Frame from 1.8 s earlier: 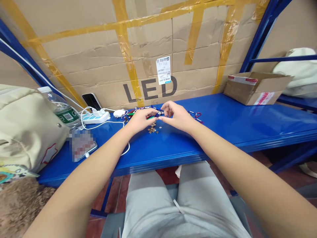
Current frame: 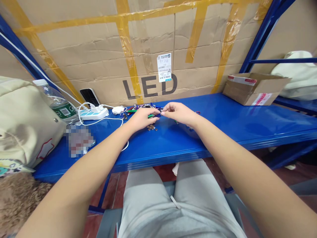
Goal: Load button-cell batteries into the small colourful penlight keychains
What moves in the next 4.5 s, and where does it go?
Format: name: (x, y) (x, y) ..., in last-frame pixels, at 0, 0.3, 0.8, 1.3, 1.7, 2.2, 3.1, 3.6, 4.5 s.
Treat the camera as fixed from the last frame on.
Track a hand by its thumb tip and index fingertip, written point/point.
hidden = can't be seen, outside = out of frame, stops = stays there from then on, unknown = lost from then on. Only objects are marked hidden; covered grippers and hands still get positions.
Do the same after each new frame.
silver end cap with key ring: hidden hidden hidden hidden hidden (177, 119) (166, 107) (165, 110) (166, 111)
button-cell battery: hidden hidden (158, 128) (159, 114) (159, 110) hidden hidden hidden hidden
left hand: (159, 118)/(162, 115) (157, 116)/(159, 112) (156, 113)/(157, 110) (155, 114)/(157, 111) (158, 116)/(159, 112) (156, 116)/(157, 113) (161, 114)/(163, 110) stops
right hand: (161, 113)/(163, 113) (164, 110)/(164, 109) (160, 128)/(158, 129) (160, 117)/(160, 117) (160, 111)/(160, 110) (176, 118)/(179, 119) (166, 106)/(166, 107) (165, 109)/(165, 109) (166, 109)/(169, 116)

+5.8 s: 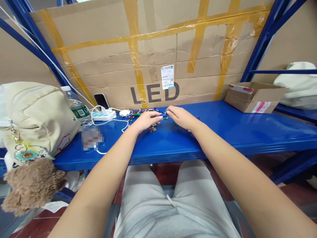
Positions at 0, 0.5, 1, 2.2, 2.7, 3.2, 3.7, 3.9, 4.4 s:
right hand: (167, 111)/(167, 116) (167, 112)/(170, 118) (168, 114)/(168, 120) (167, 109)/(171, 119) (167, 108)/(173, 119) (166, 108)/(172, 119) (169, 109)/(172, 117) (168, 112)/(172, 119) (188, 115)/(187, 115)

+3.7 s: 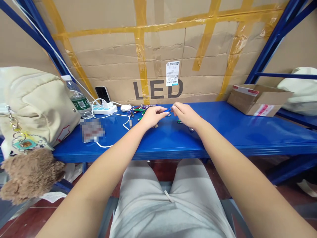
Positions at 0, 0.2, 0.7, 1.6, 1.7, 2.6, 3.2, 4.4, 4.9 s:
blue penlight keychain: (166, 110) (166, 111) (161, 109) (162, 110) (160, 109) (159, 110) (161, 113) hidden hidden
silver end cap with key ring: (172, 109) (172, 110) (168, 106) (169, 108) (164, 104) (165, 111) (166, 112) hidden hidden
small carabiner clip: hidden hidden (190, 117) (184, 108) (176, 110) (168, 112) (168, 111) hidden hidden
left hand: (169, 114)/(169, 112) (169, 114)/(169, 112) (166, 110)/(166, 108) (166, 111)/(166, 110) (163, 109)/(163, 109) (165, 109)/(163, 116) (164, 119)/(165, 119) (151, 105)/(154, 104) (147, 113)/(147, 114)
right hand: (173, 106)/(176, 114) (172, 109)/(175, 116) (190, 114)/(189, 113) (182, 109)/(183, 110) (176, 109)/(177, 110) (168, 113)/(170, 114) (167, 111)/(168, 115) (169, 114)/(171, 117) (169, 116)/(173, 119)

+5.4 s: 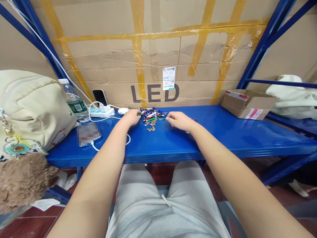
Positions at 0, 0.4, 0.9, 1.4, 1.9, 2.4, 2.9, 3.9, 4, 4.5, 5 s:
green penlight keychain: (139, 114) (145, 114) (149, 114) (155, 117) stops
button-cell battery: hidden hidden (159, 127) (161, 116) (161, 116) (160, 117) hidden hidden hidden hidden hidden
button-cell battery: hidden hidden hidden hidden hidden hidden hidden (154, 131) (153, 131) (161, 115) (160, 117)
left hand: (139, 116)/(142, 115) (147, 117)/(147, 114) (151, 118)/(152, 115) (154, 120)/(158, 118) (157, 119)/(160, 118) (156, 119)/(159, 118) (155, 119)/(160, 117) (153, 118)/(157, 116) (153, 118)/(157, 116) stops
right hand: (167, 119)/(169, 122) (159, 127)/(154, 126) (161, 127)/(158, 129) (162, 116)/(161, 116) (162, 117)/(160, 116) (162, 119)/(160, 115) (163, 120)/(160, 118) (155, 132)/(155, 132) (154, 132)/(154, 132) (162, 117)/(162, 116) (161, 119)/(161, 117)

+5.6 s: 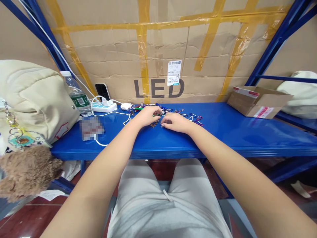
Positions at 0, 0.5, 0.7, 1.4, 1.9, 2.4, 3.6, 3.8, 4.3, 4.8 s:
button-cell battery: (161, 126) (162, 127) (162, 127) (164, 126) (165, 126) (166, 114) hidden hidden hidden hidden
button-cell battery: hidden hidden hidden hidden hidden hidden (162, 124) (162, 123) (168, 109) (166, 111)
right hand: (163, 124)/(160, 126) (163, 126)/(163, 128) (164, 126)/(162, 127) (166, 126)/(164, 128) (166, 126)/(165, 128) (166, 114)/(167, 115) (162, 123)/(162, 124) (162, 124)/(162, 124) (168, 110)/(168, 111) (169, 111)/(167, 108)

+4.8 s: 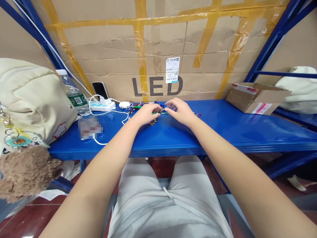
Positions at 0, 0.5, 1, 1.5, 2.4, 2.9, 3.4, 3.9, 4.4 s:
green penlight keychain: (158, 112) (156, 112) (156, 112) (159, 113) (165, 110) (159, 107) (160, 107) (167, 106) (163, 107)
silver end cap with key ring: hidden (184, 114) (180, 111) (168, 110) (169, 109) (167, 106) (167, 104) (170, 106) (170, 105)
left hand: (159, 114)/(162, 112) (157, 115)/(160, 112) (158, 115)/(161, 113) (161, 116)/(165, 114) (165, 111)/(168, 110) (165, 108)/(168, 106) (165, 108)/(168, 106) (166, 106)/(168, 106) (168, 106)/(169, 105)
right hand: (167, 109)/(166, 106) (185, 114)/(185, 115) (179, 113)/(181, 115) (167, 110)/(168, 110) (169, 112)/(170, 107) (168, 103)/(169, 105) (169, 102)/(169, 107) (167, 103)/(171, 109) (171, 103)/(173, 107)

